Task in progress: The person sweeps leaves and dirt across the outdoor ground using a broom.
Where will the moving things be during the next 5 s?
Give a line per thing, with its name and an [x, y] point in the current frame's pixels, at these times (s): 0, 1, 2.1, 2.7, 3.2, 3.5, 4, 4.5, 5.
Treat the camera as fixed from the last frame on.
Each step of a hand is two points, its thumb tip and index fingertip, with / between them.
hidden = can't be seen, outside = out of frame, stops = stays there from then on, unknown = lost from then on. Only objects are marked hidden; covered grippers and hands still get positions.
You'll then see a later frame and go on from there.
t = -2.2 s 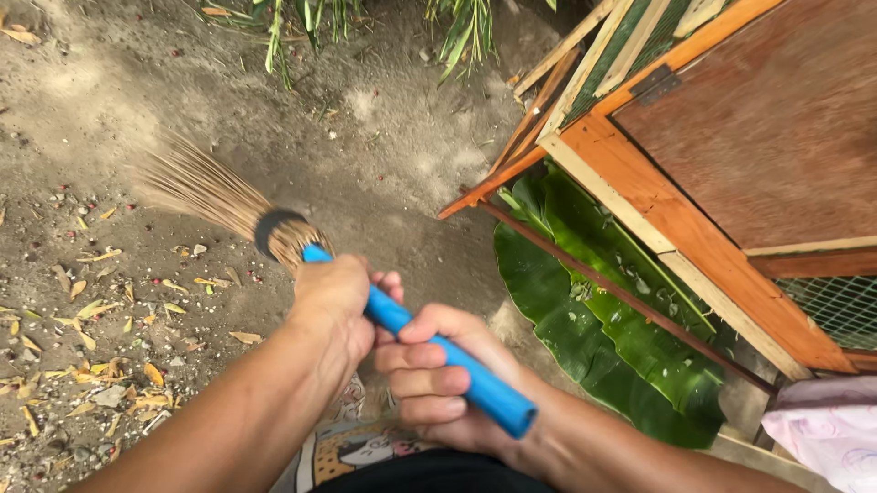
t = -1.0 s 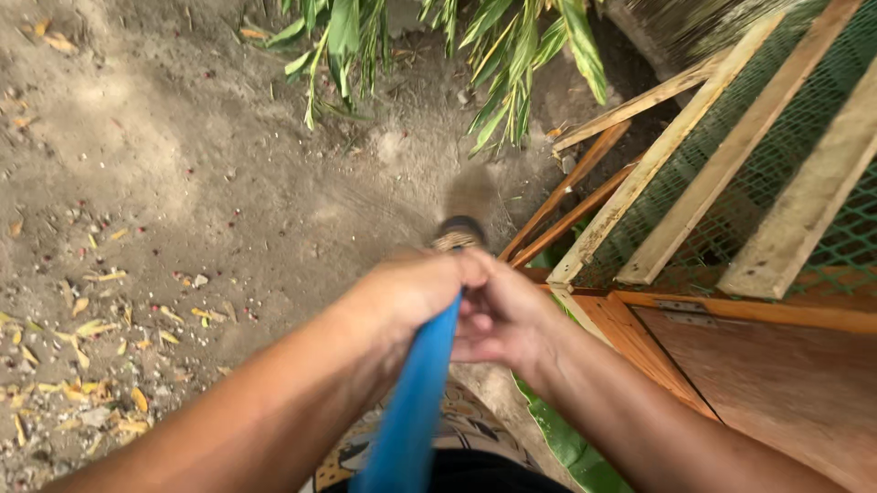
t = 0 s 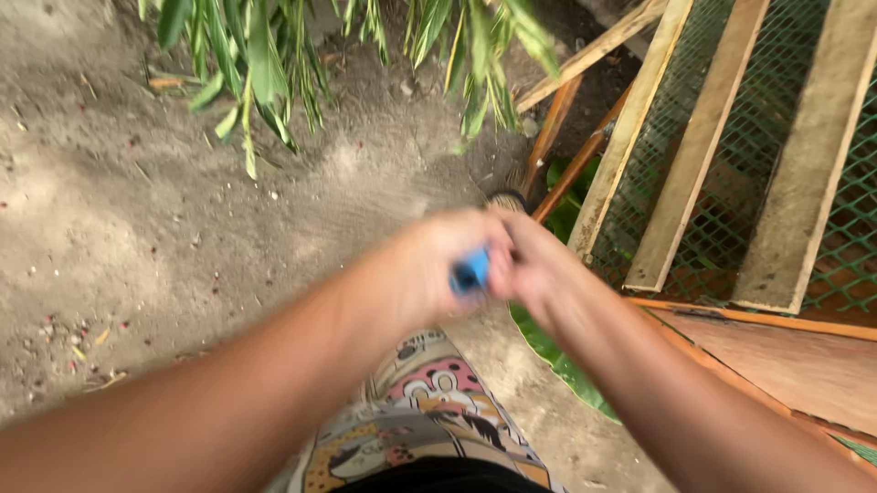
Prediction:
stick broom with blue handle: [504, 208] [494, 86] [494, 20] [356, 32] [346, 35] [239, 116] [470, 153] [149, 247] [81, 346]
left hand: [510, 242]/[504, 243] [530, 91]/[539, 89] [610, 47]/[574, 48] [419, 35]/[412, 39] [367, 49]/[367, 54] [372, 140]/[332, 137] [485, 179]/[485, 176] [242, 291]/[236, 301] [108, 391]/[118, 385]
right hand: [469, 200]/[474, 215] [506, 94]/[498, 108] [556, 61]/[535, 72] [398, 39]/[412, 51] [331, 45]/[339, 50] [309, 133]/[305, 162] [462, 159]/[446, 172] [203, 276]/[232, 333] [120, 354]/[136, 377]

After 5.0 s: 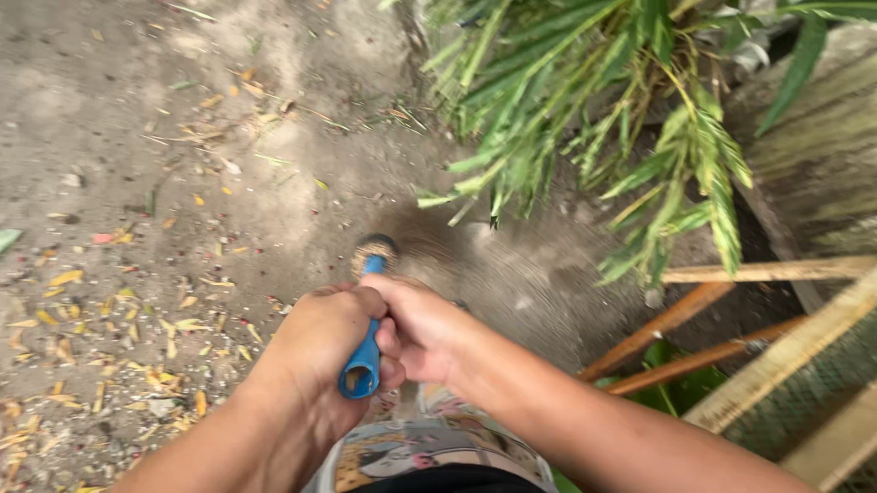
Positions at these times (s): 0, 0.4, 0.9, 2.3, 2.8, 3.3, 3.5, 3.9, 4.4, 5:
stick broom with blue handle: [374, 260] [431, 239] [401, 149] [595, 108] [474, 52] [448, 60] [352, 86] [330, 148] [184, 217] [155, 325]
left hand: [387, 299]/[389, 299] [454, 317]/[436, 320] [452, 193]/[458, 193] [588, 108]/[590, 110] [522, 78]/[507, 81] [464, 68]/[474, 67] [402, 94]/[402, 99] [360, 226]/[345, 231] [220, 297]/[214, 281] [146, 350]/[160, 348]
right hand: [369, 278]/[375, 300] [428, 287]/[408, 301] [419, 205]/[413, 212] [568, 131]/[561, 128] [489, 85]/[483, 91] [435, 92]/[438, 101] [370, 118]/[372, 123] [330, 202]/[314, 222] [197, 280]/[181, 299] [186, 340]/[128, 329]

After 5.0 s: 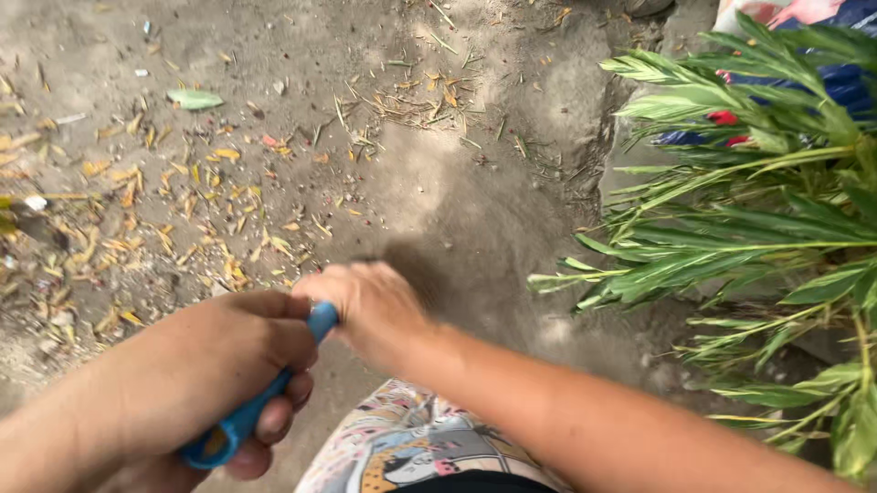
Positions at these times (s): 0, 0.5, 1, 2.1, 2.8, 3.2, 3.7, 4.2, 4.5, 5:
stick broom with blue handle: [322, 316] [561, 250] [617, 59] [494, 166] [498, 487] [492, 327] [458, 326] [408, 357] [364, 421] [284, 468]
left hand: [324, 357]/[325, 351] [560, 257]/[549, 274] [650, 109]/[643, 125] [552, 270]/[565, 275] [614, 465]/outside [623, 437]/[605, 411] [563, 331]/[559, 335] [556, 387]/[552, 384] [463, 391]/[472, 399] outside
right hand: [323, 327]/[295, 296] [549, 280]/[534, 241] [596, 116]/[585, 103] [492, 255]/[476, 247] outside [560, 393]/[516, 425] [526, 355]/[510, 366] [510, 404]/[464, 443] [437, 431]/[414, 467] outside

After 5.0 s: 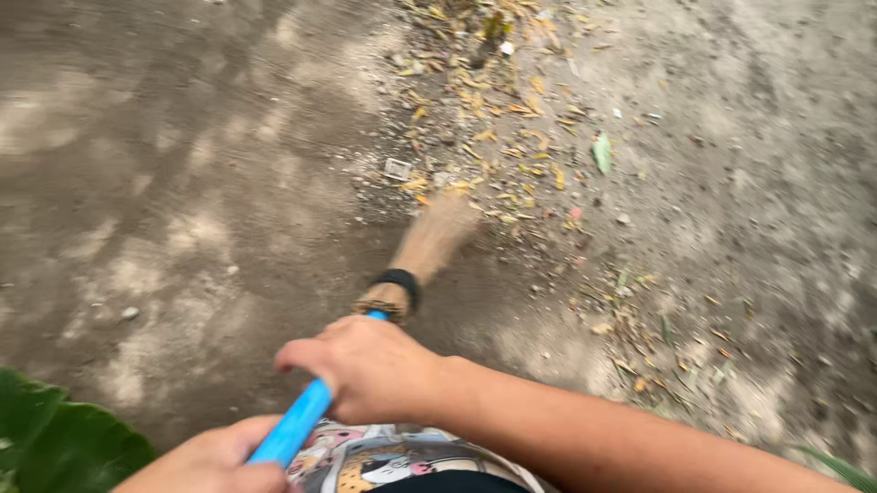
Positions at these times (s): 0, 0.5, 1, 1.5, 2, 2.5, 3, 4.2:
stick broom with blue handle: [381, 310] [429, 259] [317, 187] [535, 162] [371, 79] [501, 61] [382, 14] outside
left hand: [288, 469]/[311, 435] [392, 355]/[385, 346] [305, 321]/[301, 307] [466, 228]/[465, 221] [394, 167]/[386, 171] [395, 92]/[393, 98] [370, 73]/[372, 77] [375, 7]/[379, 7]
right hand: [313, 409]/[290, 368] [386, 323]/[382, 309] [292, 271]/[263, 246] [473, 215]/[469, 212] [352, 150]/[328, 126] [429, 116]/[412, 101] [350, 69]/[337, 50] [396, 48]/[396, 42]

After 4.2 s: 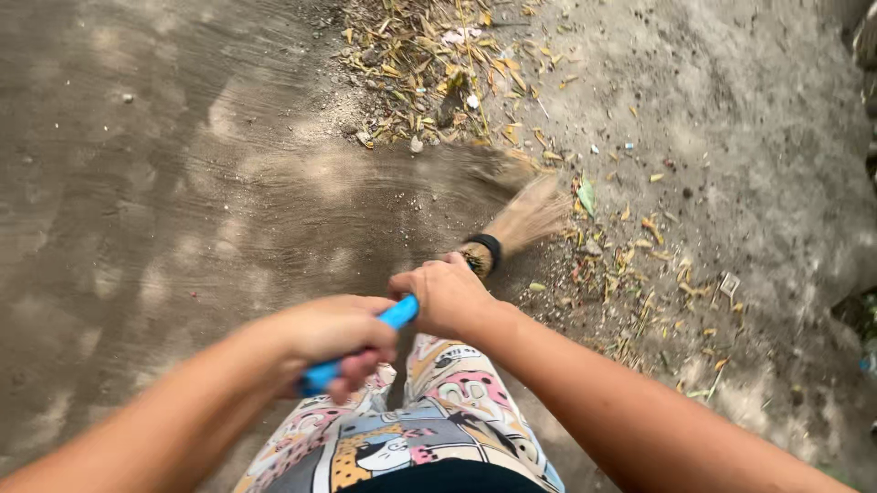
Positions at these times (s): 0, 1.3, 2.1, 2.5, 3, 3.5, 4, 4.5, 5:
stick broom with blue handle: [474, 260] [434, 154] [531, 144] [385, 85] [549, 57] outside outside outside outside
left hand: [393, 357]/[394, 340] [405, 306]/[413, 258] [450, 225]/[465, 211] [420, 181]/[412, 172] [478, 101]/[484, 97] [231, 74]/[231, 59] [390, 50]/[386, 43] outside outside
right hand: [404, 317]/[401, 302] [389, 266]/[359, 230] [458, 208]/[449, 190] [372, 159]/[355, 147] [477, 109]/[477, 101] [214, 19]/outside [374, 52]/[367, 43] [386, 8]/outside outside

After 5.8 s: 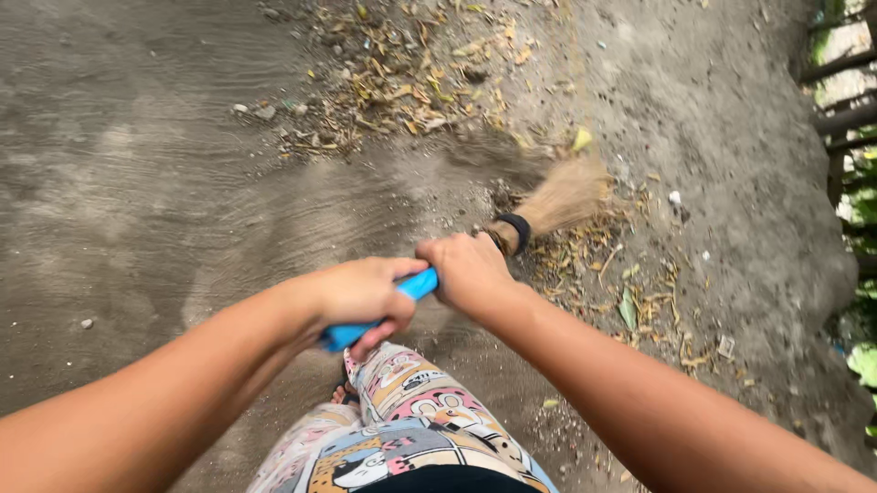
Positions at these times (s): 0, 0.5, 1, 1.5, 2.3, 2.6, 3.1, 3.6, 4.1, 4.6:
stick broom with blue handle: [499, 238] [163, 214] [359, 166] [345, 111] [258, 109] [342, 93] [460, 45] [188, 21] [379, 59] [474, 18]
left hand: [410, 320]/[433, 293] [185, 399]/[200, 322] [322, 244]/[334, 215] [206, 212]/[238, 198] [238, 204]/[213, 194] [310, 178]/[291, 166] [347, 113]/[347, 104] [179, 146]/[183, 138] [364, 137]/[348, 124] [399, 100]/[386, 85]
right hand: [435, 278]/[424, 266] [154, 317]/[134, 315] [330, 211]/[329, 211] [281, 179]/[272, 167] [242, 174]/[238, 172] [309, 137]/[313, 139] [395, 93]/[392, 87] [170, 121]/[152, 100] [351, 106]/[347, 101] [419, 76]/[415, 63]

